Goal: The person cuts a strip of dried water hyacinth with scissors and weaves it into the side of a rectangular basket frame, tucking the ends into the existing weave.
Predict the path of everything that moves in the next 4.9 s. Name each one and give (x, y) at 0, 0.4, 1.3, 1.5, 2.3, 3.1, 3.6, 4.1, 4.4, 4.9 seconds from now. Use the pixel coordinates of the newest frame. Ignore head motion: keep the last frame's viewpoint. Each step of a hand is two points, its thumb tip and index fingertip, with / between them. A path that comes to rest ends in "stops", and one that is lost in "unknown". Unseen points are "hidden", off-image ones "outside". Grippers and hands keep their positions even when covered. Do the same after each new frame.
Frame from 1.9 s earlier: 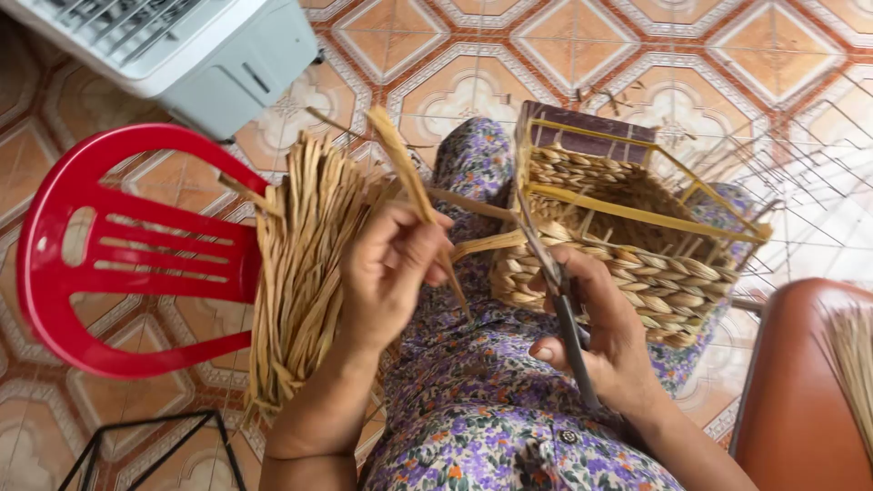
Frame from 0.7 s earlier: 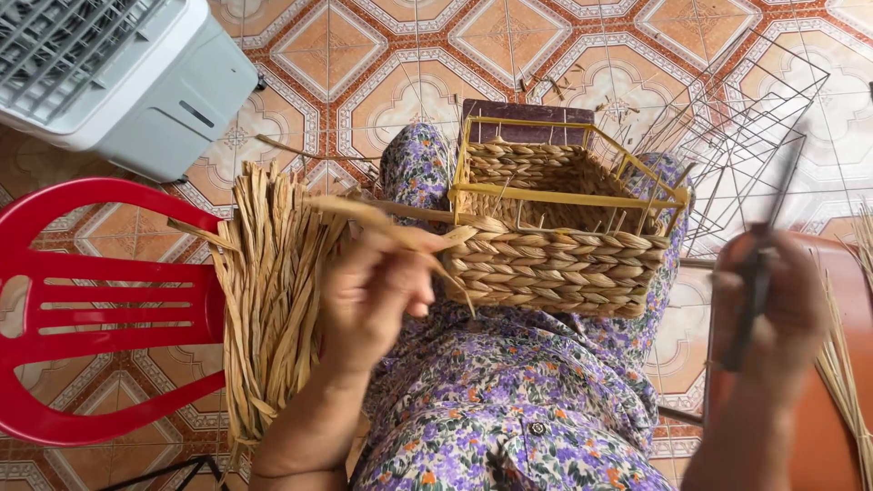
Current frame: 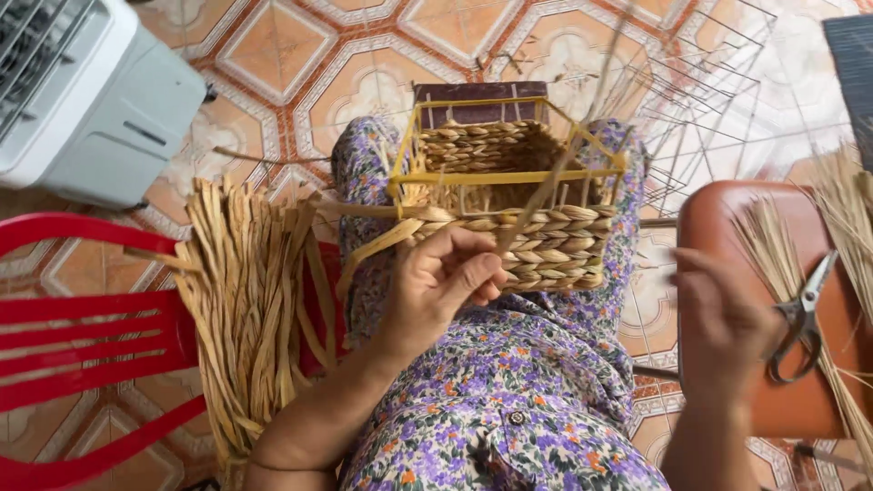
dried water hyacinth strip: (548, 184) (556, 254) (749, 299) (700, 283) (481, 215) (477, 217) (521, 230) (525, 233) (524, 241) (519, 241)
left hand: (488, 264)/(495, 254) (525, 288)/(510, 290) (469, 325)/(472, 310) (441, 251)/(442, 234) (444, 204)/(443, 212) (454, 209)/(449, 219) (453, 196)/(446, 204) (439, 220)/(429, 227) (445, 231)/(436, 230) (465, 230)/(467, 213)
right hand: (694, 274)/(686, 255) (556, 253)/(542, 248) (835, 242)/(818, 233) unknown

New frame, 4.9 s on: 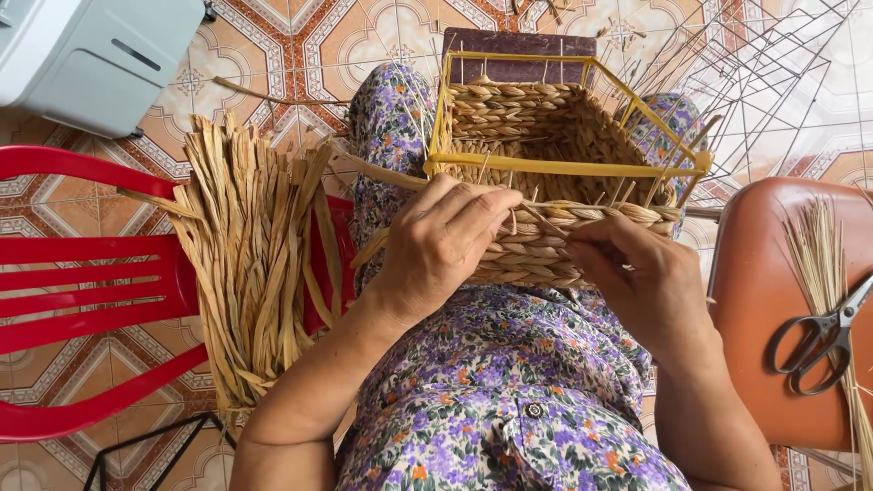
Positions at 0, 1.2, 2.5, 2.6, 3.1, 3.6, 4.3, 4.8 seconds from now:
dried water hyacinth strip: (559, 232) (564, 231) (556, 150) (542, 150) (570, 109) (571, 115) stops
partly woven rectangular basket: (557, 177) (544, 184) (544, 197) (545, 197) (552, 182) stops
left hand: (504, 215)/(511, 198) (504, 228)/(514, 212) (501, 224)/(503, 216) (506, 221)/(504, 216) (487, 252)/(509, 227) (496, 247)/(515, 221) stops
right hand: (573, 248)/(579, 236) (563, 270)/(559, 242) (611, 86)/(588, 67) (578, 75)/(573, 60) (527, 123)/(522, 127) (525, 127)/(518, 126) (523, 129)/(514, 128) (522, 135)/(514, 132)

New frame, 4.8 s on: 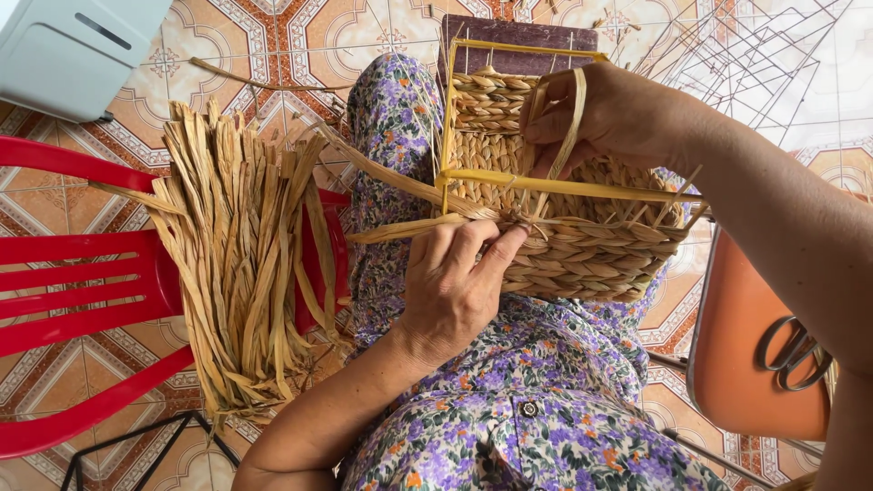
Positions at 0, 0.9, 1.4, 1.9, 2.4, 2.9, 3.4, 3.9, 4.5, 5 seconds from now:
dried water hyacinth strip: (574, 116) (565, 130) (521, 211) (488, 279) (471, 270) (460, 289) (538, 359) (618, 113) (636, 196) (575, 169)
left hand: (502, 252)/(522, 229) (513, 248)/(512, 229) (494, 283)/(477, 287) (460, 313)/(471, 294) (447, 319)/(448, 339) (430, 351)/(423, 368) (505, 254)/(517, 231) (520, 210)/(527, 183) (522, 207)/(512, 205) (513, 210)/(510, 205)
right hand: (529, 132)/(519, 128) (518, 153)/(522, 156) (586, 126)/(574, 110) (533, 237)/(547, 208) (541, 203)/(550, 199) (538, 203)/(550, 204) (509, 295)/(507, 276) (650, 70)/(703, 12) (653, 176)/(643, 162) (567, 204)/(574, 189)

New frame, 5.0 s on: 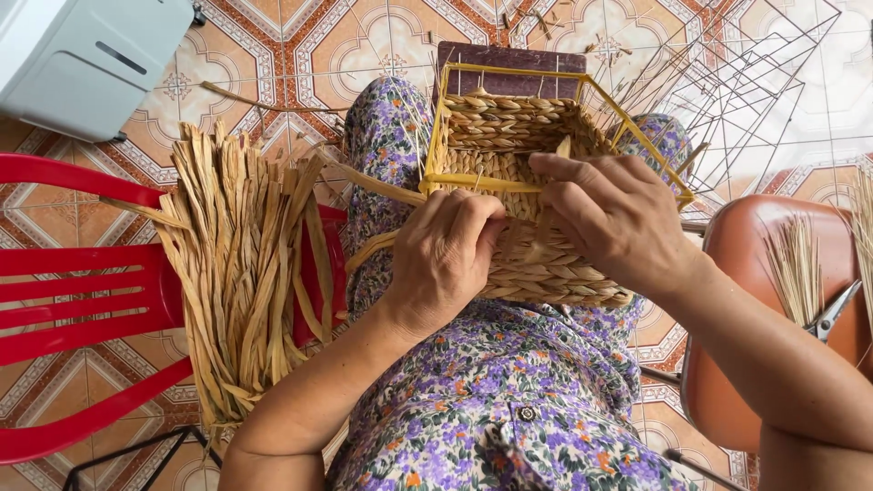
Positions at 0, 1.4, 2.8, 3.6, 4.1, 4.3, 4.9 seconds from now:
dried water hyacinth strip: (557, 177) (545, 137) (535, 160) (531, 337) (538, 366) (609, 356) (565, 116)
left hand: (498, 216)/(494, 211) (504, 249)/(517, 233) (494, 231)/(508, 208) (488, 231)/(507, 208) (497, 235)/(512, 207) (501, 234)/(515, 212) (518, 220)/(509, 213)
right hand: (550, 211)/(556, 196) (527, 130)/(523, 130) (547, 256)/(544, 220) (558, 425)/(556, 435) (531, 297)/(501, 276) (542, 277)/(532, 256) (607, 38)/(624, 19)

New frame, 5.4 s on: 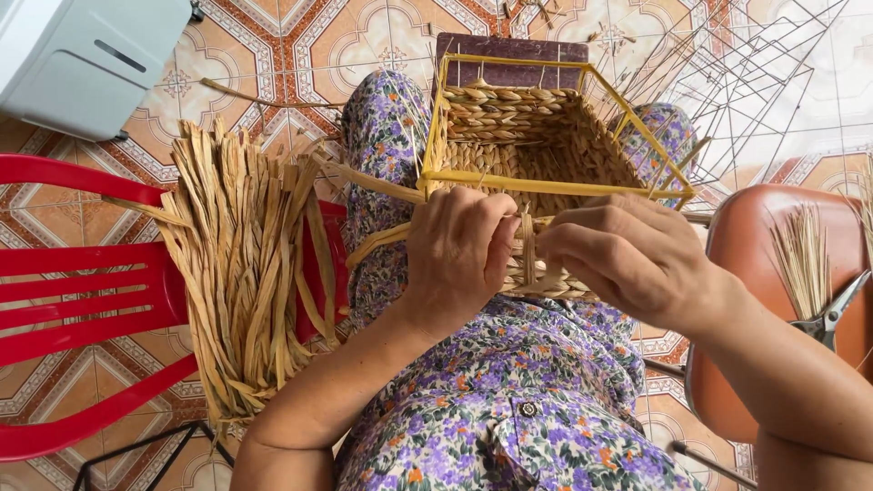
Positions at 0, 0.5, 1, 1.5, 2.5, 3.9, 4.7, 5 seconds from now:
dried water hyacinth strip: (529, 259) (548, 216) (552, 133) (553, 133) (539, 187) (541, 305) (556, 347) (635, 265)
left hand: (517, 216)/(507, 206) (515, 214)/(504, 207) (504, 228)/(509, 221) (512, 249)/(534, 231) (508, 249)/(525, 231) (509, 233)/(522, 207) (533, 247)/(530, 214) (532, 231)/(521, 211)
right hand: (550, 247)/(547, 228) (565, 201)/(553, 164) (591, 71)/(584, 61) (549, 134)/(535, 135) (530, 189)/(532, 202) (548, 284)/(517, 265) (515, 281)/(512, 279) (543, 230)/(550, 217)

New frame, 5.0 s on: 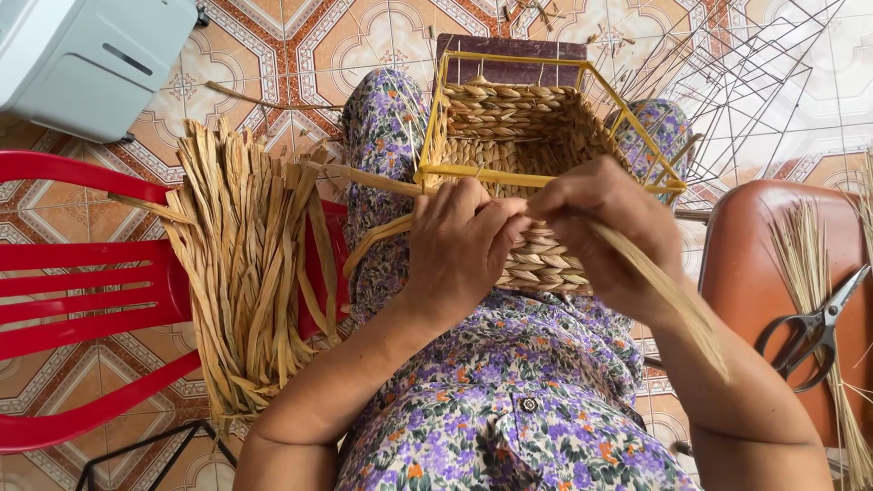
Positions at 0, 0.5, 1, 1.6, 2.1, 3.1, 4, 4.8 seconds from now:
dried water hyacinth strip: (630, 256) (579, 95) (579, 94) (541, 243) (536, 270) (552, 146) (542, 159) (527, 178)
left hand: (530, 226)/(519, 207) (522, 213)/(511, 209) (520, 214)/(511, 203) (517, 213)/(503, 212) (518, 212)/(502, 212) (520, 215)/(503, 216) (515, 249)/(529, 235) (521, 236)/(522, 212)
right hand: (540, 223)/(546, 210) (596, 66)/(589, 36) (623, 22)/outside (547, 223)/(527, 202) (546, 241)/(550, 224) (577, 95)/(569, 75) (533, 176)/(522, 172) (536, 206)/(526, 200)

